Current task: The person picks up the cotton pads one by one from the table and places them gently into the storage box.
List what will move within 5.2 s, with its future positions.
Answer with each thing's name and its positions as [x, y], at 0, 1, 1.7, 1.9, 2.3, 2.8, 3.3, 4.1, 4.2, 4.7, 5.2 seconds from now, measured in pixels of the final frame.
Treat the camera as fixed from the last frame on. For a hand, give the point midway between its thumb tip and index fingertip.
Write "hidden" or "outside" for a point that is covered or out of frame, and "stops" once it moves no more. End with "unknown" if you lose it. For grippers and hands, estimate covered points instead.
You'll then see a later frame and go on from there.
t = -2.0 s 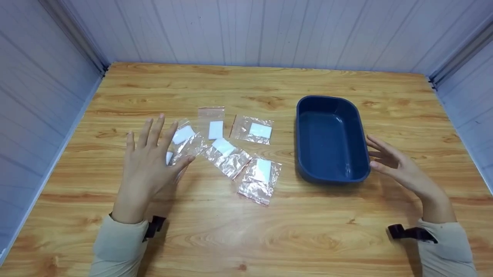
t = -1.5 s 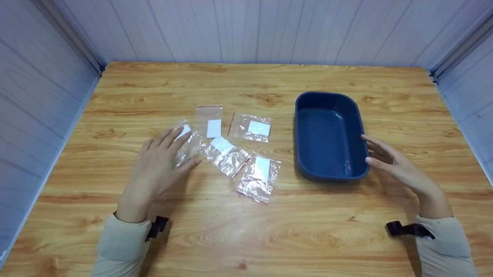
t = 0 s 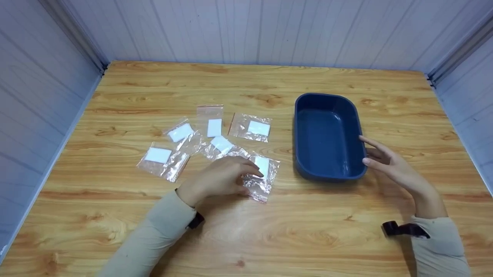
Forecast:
cotton pad in clear zip bag: [260, 178] [264, 175] [261, 171] [261, 164] [264, 155] [272, 142] [292, 135] [321, 136] [324, 137] [334, 147] [332, 159]
left hand: [253, 184] [256, 180] [250, 175] [251, 168] [254, 151] [261, 138] [276, 132] [302, 132] [306, 133] [319, 142] [323, 148]

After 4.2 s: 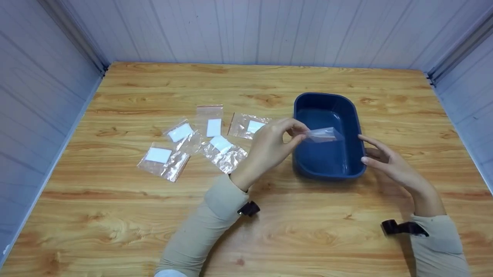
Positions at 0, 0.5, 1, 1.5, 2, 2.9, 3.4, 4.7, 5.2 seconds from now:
cotton pad in clear zip bag: [322, 135] [331, 146] [330, 158] [319, 165] stops
left hand: [304, 132] [318, 141] [322, 147] [321, 147] [301, 139] [268, 133] [257, 128] [243, 126] [240, 126]

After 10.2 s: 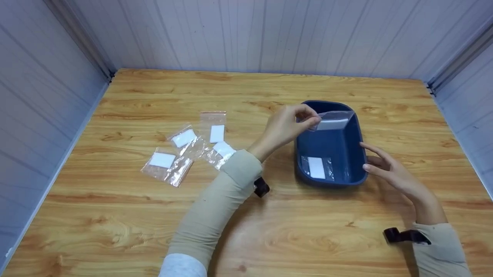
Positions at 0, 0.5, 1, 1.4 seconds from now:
cotton pad in clear zip bag: [330, 121] [335, 126] [334, 133] [334, 137]
left hand: [317, 118] [321, 125] [323, 128] [324, 131]

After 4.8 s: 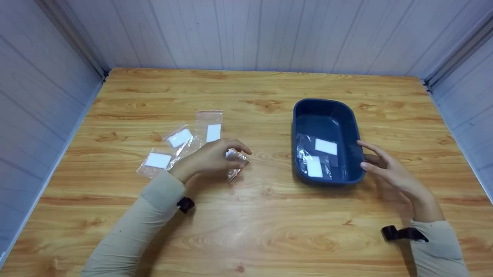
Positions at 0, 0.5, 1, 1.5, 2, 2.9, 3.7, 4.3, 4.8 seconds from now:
cotton pad in clear zip bag: [233, 162] [233, 162] [232, 163] [232, 163] [232, 161] [227, 152] [235, 146] [251, 141] [268, 134]
left hand: [244, 159] [237, 167] [236, 170] [235, 169] [234, 164] [231, 150] [240, 142] [255, 137] [270, 131]

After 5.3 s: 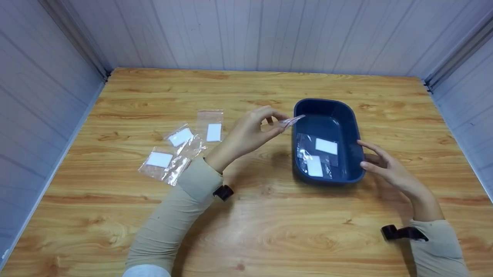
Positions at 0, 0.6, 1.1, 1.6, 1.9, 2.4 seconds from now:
cotton pad in clear zip bag: [287, 124] [306, 120] [314, 121] [322, 129] [324, 135] [323, 142]
left hand: [283, 123] [301, 118] [312, 120] [323, 128] [324, 133] [323, 139]

